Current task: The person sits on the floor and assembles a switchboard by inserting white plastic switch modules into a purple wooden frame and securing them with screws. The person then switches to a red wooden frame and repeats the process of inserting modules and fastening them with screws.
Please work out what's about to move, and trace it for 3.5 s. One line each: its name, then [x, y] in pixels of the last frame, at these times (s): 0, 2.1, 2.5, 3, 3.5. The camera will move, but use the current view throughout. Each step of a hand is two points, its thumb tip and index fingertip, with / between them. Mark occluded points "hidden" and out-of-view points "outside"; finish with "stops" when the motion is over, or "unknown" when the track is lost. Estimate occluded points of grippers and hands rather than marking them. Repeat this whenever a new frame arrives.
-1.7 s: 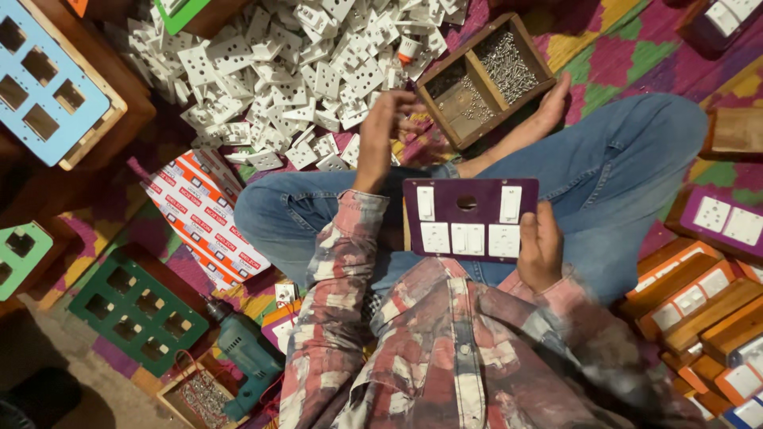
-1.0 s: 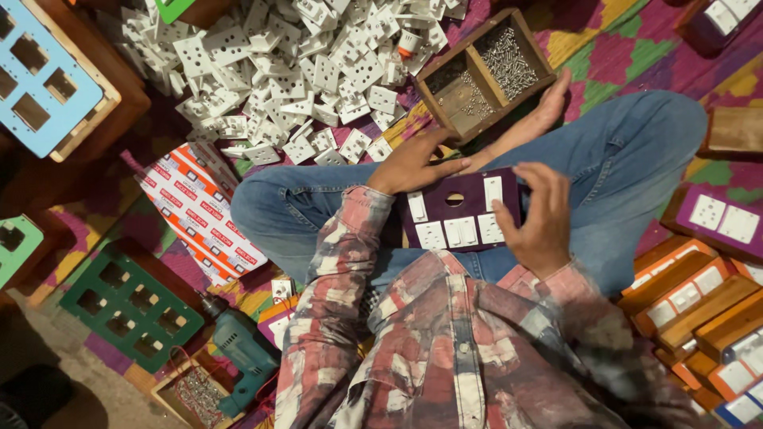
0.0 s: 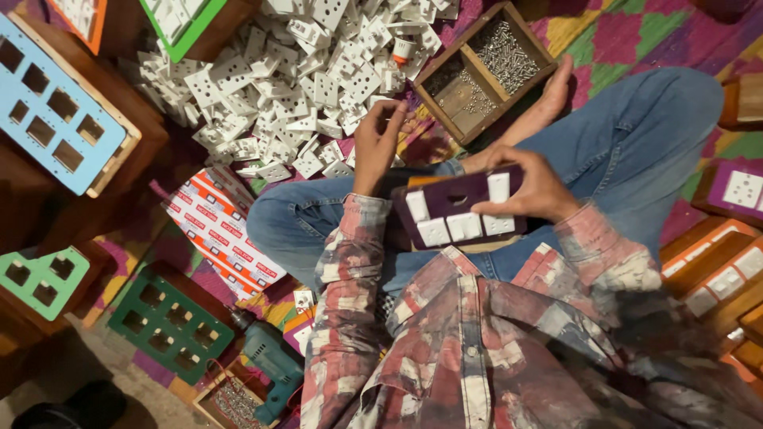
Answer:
purple switchboard with white switches: [460, 210] [510, 138] [486, 126] [473, 114] [451, 110]
left hand: [402, 107]/[405, 107] [443, 138]/[436, 138] [443, 139]/[419, 105] [446, 147]/[411, 100] [430, 140]/[403, 96]

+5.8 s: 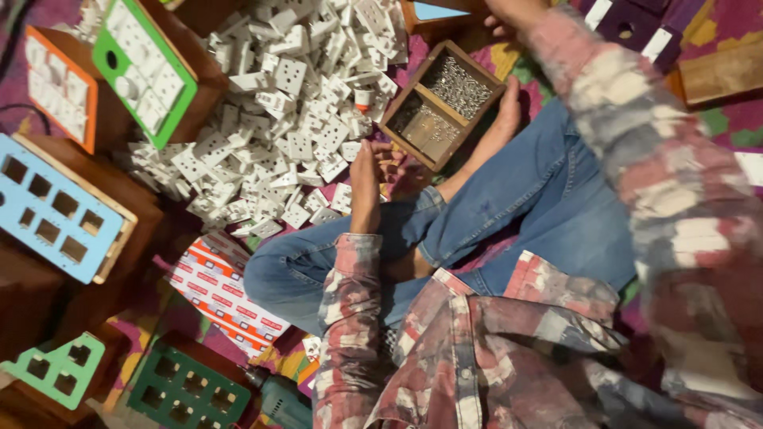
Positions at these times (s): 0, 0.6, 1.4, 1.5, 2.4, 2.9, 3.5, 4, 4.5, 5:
red faceplate with cutouts: hidden [468, 26] [432, 196] [431, 195] [430, 213] [426, 232] [472, 263] [407, 118] [417, 160] [269, 163]
shallow wooden back box: hidden [450, 40] [426, 203] [424, 203] [426, 218] [405, 213] [426, 221] [438, 239] stops
left hand: [362, 144]/[389, 149] [347, 134]/[375, 134] [375, 145]/[399, 158] [367, 140]/[397, 157] [346, 147]/[385, 181] [364, 160]/[393, 189] [423, 210]/[425, 179] [435, 212]/[434, 191] [358, 151]/[382, 141] [233, 198]/[247, 172]
right hand: outside [483, 42]/[496, 30] [456, 158]/[441, 142] [451, 155]/[437, 141] [443, 169]/[433, 157] [445, 189]/[433, 178] [523, 207]/[510, 187] [441, 85]/[438, 66] [430, 110]/[423, 95] [416, 117]/[410, 116]

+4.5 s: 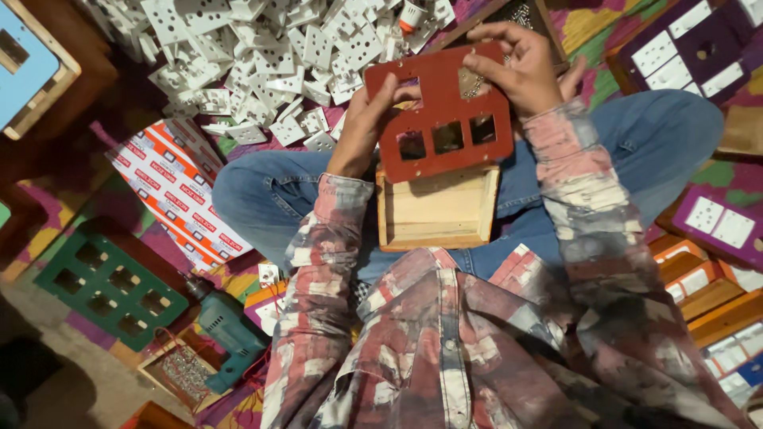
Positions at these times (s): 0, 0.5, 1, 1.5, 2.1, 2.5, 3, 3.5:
red faceplate with cutouts: [440, 112] [270, 55] [244, 81] [242, 83] [253, 73] [240, 70] [232, 51] [282, 28]
left hand: [382, 78]/[410, 76] [215, 84]/[238, 55] [223, 89]/[214, 73] [220, 87]/[204, 72] [241, 77]/[215, 65] [229, 81]/[201, 68] [222, 87]/[202, 66] [266, 82]/[243, 53]
right hand: [475, 60]/[474, 38] [452, 61]/[445, 57] [379, 116]/[373, 104] [345, 119]/[319, 101] [326, 105]/[316, 88] [368, 54]/[391, 43] outside outside

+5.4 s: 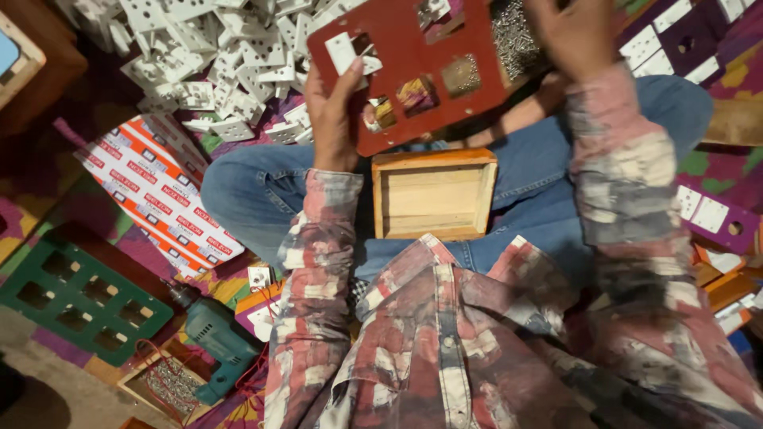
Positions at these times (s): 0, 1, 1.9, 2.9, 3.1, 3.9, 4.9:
red faceplate with cutouts: [409, 66] [412, 70] [423, 83] [419, 84] [420, 85] [425, 83] [464, 47]
white switch module: [343, 55] [363, 62] [374, 69] [397, 76] [398, 77] [403, 78] [403, 47]
left hand: [357, 65]/[347, 46] [375, 74]/[365, 56] [386, 81]/[378, 63] [413, 81]/[399, 49] [413, 82]/[398, 45] [421, 91]/[402, 52] [446, 135]/[392, 26]
right hand: [521, 14]/[528, 2] [514, 21]/[516, 22] [454, 48]/[443, 42] [411, 60]/[409, 56] [413, 58]/[406, 53] [402, 65]/[415, 5] [514, 17]/[499, 11]

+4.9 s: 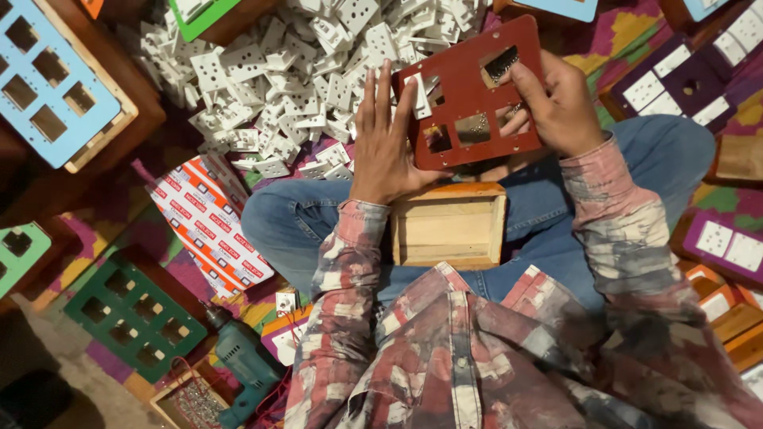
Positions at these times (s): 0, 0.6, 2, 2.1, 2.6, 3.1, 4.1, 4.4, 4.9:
red faceplate with cutouts: [472, 95] [341, 90] [316, 80] [319, 82] [361, 79] [376, 80] [369, 76] [366, 75] [384, 82]
white switch module: [418, 97] [345, 95] [363, 84] [366, 85] [397, 92] [410, 100] [410, 100] [409, 99] [414, 105]
left hand: [460, 172]/[409, 80] [386, 158]/[331, 87] [324, 157]/[360, 81] [328, 157]/[362, 81] [359, 151]/[394, 94] [377, 159]/[401, 104] [371, 155]/[404, 104] [366, 153]/[405, 104] [385, 164]/[400, 109]
right hand: [515, 69]/[503, 65] [478, 62]/[467, 60] [463, 114]/[465, 109] [460, 113]/[464, 107] [445, 101]/[454, 97] [429, 107]/[429, 97] [431, 106]/[431, 96] [428, 104]/[433, 95] [430, 104]/[441, 98]

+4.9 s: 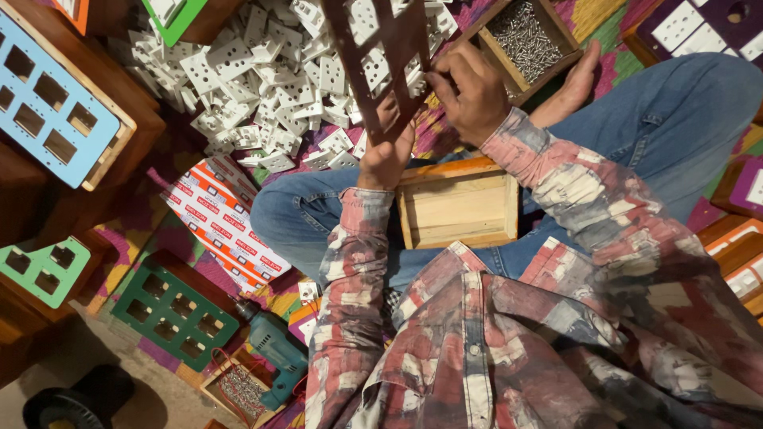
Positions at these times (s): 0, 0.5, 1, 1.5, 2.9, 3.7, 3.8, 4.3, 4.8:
red faceplate with cutouts: [379, 57] [408, 67] [394, 62] [408, 64] [399, 61] [432, 69] [438, 69] [425, 64] [425, 65]
left hand: [388, 146]/[401, 84] [412, 157]/[405, 81] [397, 152]/[402, 84] [410, 156]/[403, 81] [407, 152]/[398, 80] [433, 158]/[420, 77] [433, 158]/[421, 77] [426, 156]/[418, 78] [428, 156]/[414, 75]
right hand: [431, 75]/[442, 67] [441, 71]/[438, 80] [445, 73]/[443, 71] [440, 75]/[441, 71] [441, 80]/[439, 72] [437, 81]/[437, 72] [439, 80]/[436, 75] [440, 69]/[438, 82] [435, 72]/[436, 82]

